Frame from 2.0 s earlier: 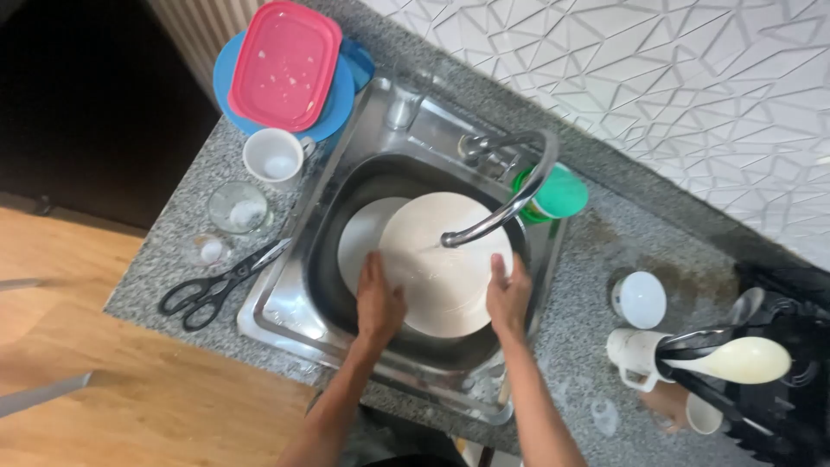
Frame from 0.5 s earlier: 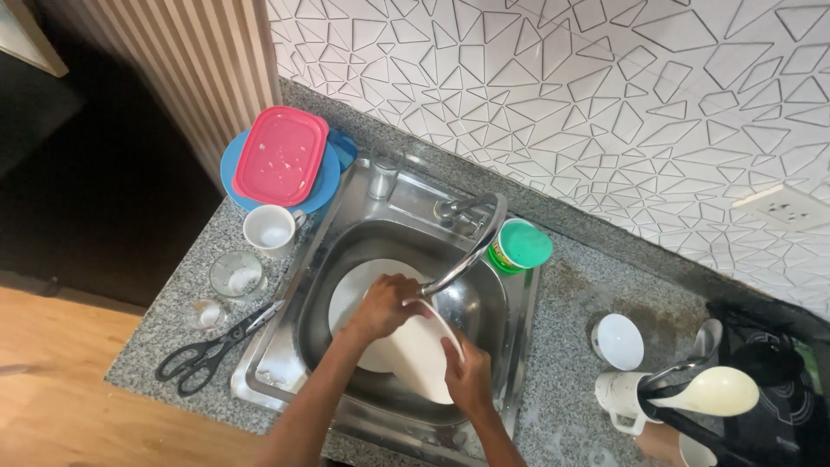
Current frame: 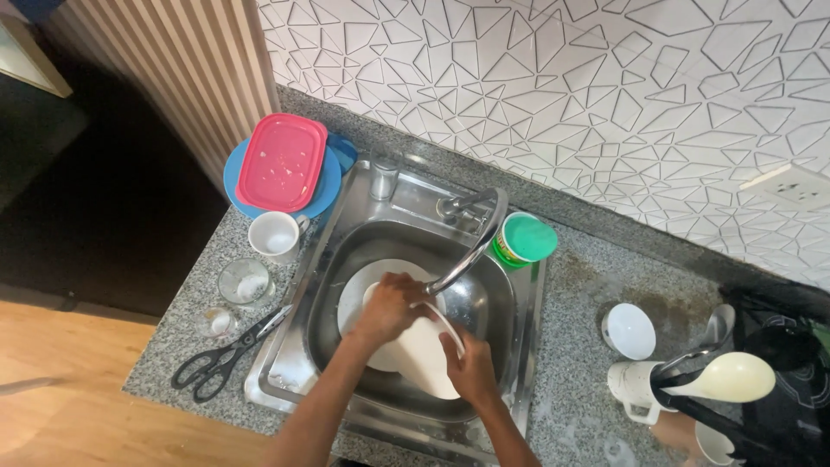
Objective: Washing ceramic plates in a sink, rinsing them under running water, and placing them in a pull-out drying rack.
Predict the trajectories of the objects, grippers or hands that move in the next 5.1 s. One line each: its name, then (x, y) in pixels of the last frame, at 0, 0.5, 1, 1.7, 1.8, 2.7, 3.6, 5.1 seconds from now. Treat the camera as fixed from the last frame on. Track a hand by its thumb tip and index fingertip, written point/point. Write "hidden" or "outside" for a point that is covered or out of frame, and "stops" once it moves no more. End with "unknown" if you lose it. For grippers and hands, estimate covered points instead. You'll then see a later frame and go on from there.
white ceramic plate: (423, 348) (421, 344) (427, 339) (427, 341) (429, 343) (413, 337) (439, 317) (380, 312)
left hand: (433, 311)/(433, 311) (445, 315)/(444, 315) (377, 304)/(367, 292) (391, 323)/(402, 320) (386, 328)/(393, 318) (392, 347)/(397, 334) (376, 307)/(377, 300) (338, 356)/(336, 364)
right hand: (444, 337)/(441, 319) (451, 339)/(447, 319) (464, 344)/(467, 331) (440, 382)/(426, 354) (423, 384)/(420, 356) (401, 284)/(392, 265) (516, 300)/(487, 314) (415, 266)/(418, 257)

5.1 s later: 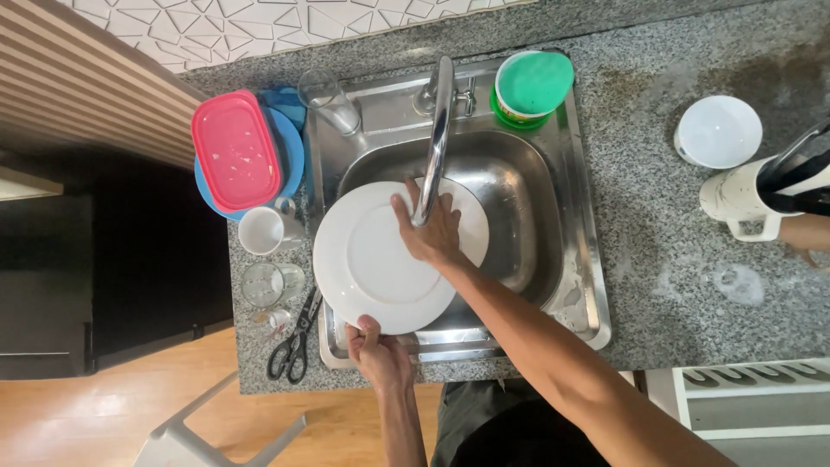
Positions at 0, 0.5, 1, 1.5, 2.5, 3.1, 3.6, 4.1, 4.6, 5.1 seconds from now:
white ceramic plate: (388, 258) (387, 269) (458, 231) (465, 230) (457, 238) (450, 235) (407, 247) (397, 256) (410, 263) (469, 225)
left hand: (369, 315)/(369, 323) (347, 319)/(342, 300) (404, 267)/(413, 264) (381, 216)/(397, 227) (402, 241)/(414, 237) (388, 252)/(408, 238) (355, 269)/(374, 256) (360, 291)/(361, 266) (361, 288)/(362, 274) (421, 235)/(417, 239)
right hand: (397, 197)/(406, 179) (423, 213)/(424, 228) (514, 186)/(517, 196) (544, 229)/(526, 232) (497, 206)/(500, 170) (403, 226)/(404, 182) (466, 289)/(453, 274) (378, 239)/(376, 193) (427, 194)/(423, 195) (485, 172)/(511, 185)

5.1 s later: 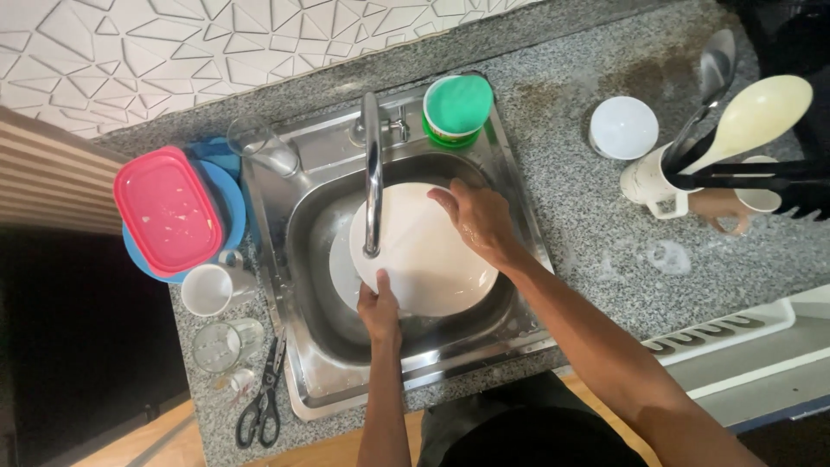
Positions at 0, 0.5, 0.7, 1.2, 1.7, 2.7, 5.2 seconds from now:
white ceramic plate: (424, 249) (437, 250) (435, 247) (452, 257) (467, 255) (408, 332) hidden
left hand: (379, 266)/(376, 270) (387, 272)/(384, 268) (384, 266)/(384, 262) (402, 256)/(407, 262) (396, 294)/(403, 258) (379, 387)/(395, 382) unknown
right hand: (429, 196)/(457, 205) (451, 203)/(471, 210) (470, 230)/(477, 202) (485, 240)/(482, 216) (507, 234)/(509, 211) (392, 125)/(399, 104) (541, 271)/(495, 274)

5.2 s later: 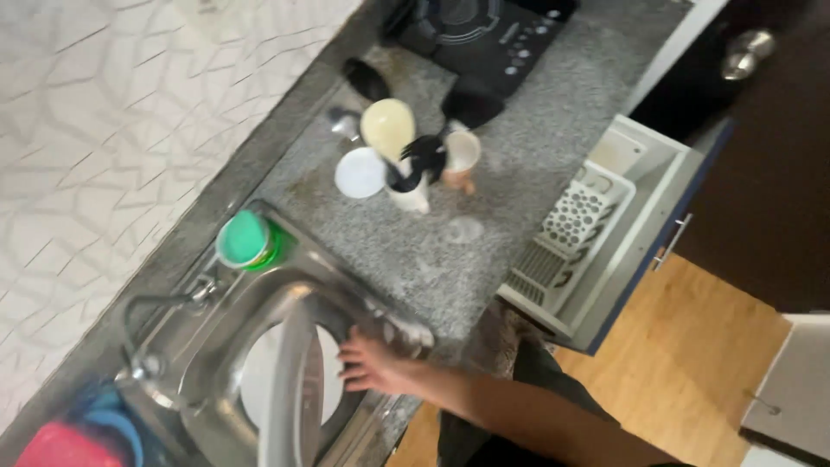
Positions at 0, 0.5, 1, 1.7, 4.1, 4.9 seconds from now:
white ceramic plate: hidden (297, 404) (280, 432) (261, 448) (494, 341) (610, 222)
right hand: (353, 326)/(339, 347) (345, 357)/(322, 379) (338, 366)/(320, 379) (329, 342)/(323, 371) (510, 263)/(487, 271) (631, 211)/(610, 223)

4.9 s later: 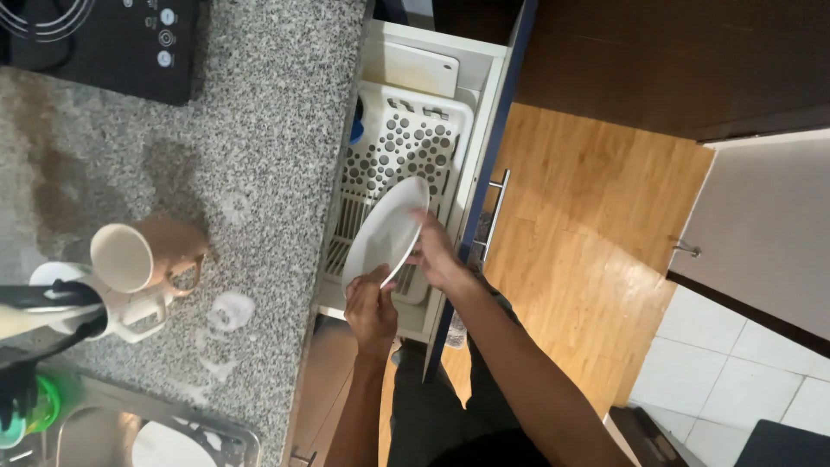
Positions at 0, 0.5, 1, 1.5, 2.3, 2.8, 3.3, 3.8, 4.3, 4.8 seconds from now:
white ceramic plate: (386, 236) (363, 214) (351, 225) hidden hidden hidden hidden hidden hidden hidden
left hand: (393, 282)/(390, 273) (364, 258)/(361, 250) (356, 260)/(348, 257) (350, 284)/(340, 279) (320, 296)/(308, 288) (345, 287)/(335, 278) (351, 295)/(337, 300) outside outside outside
right hand: (412, 206)/(409, 211) (360, 199)/(376, 189) (342, 190)/(353, 183) (336, 186)/(344, 184) (320, 180)/(330, 168) (354, 197)/(359, 176) (351, 286)/(344, 264) (356, 372)/(351, 348) (330, 377)/(328, 358) outside

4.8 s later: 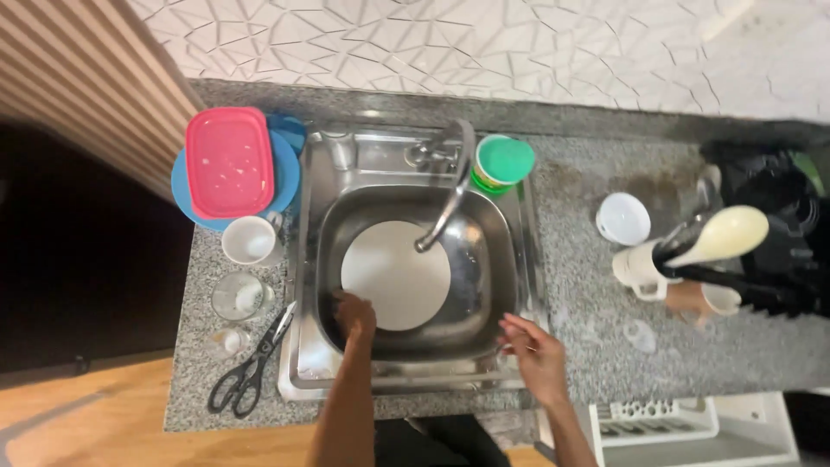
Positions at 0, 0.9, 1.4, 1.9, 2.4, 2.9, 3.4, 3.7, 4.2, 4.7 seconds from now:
white ceramic plate: (396, 275) (395, 269) (399, 271) (410, 273) (408, 268) (429, 271) (433, 270) (433, 276) (431, 280) (427, 280)
left hand: (366, 298)/(333, 293) (373, 297)/(356, 292) (377, 301)/(367, 289) (387, 312)/(377, 297) (390, 309)/(377, 294) (378, 286)/(365, 280) (452, 247)/(439, 219) (451, 252)/(441, 221) (428, 245)/(405, 224) (368, 261)/(374, 263)
right hand: (509, 329)/(506, 316) (455, 159)/(451, 162) (455, 161)/(458, 153) (454, 164)/(464, 155) (421, 217)/(431, 190) (455, 221)/(464, 217) (477, 237)/(481, 231) (481, 248)/(482, 242) (477, 251)/(479, 246) (457, 244)/(475, 225)

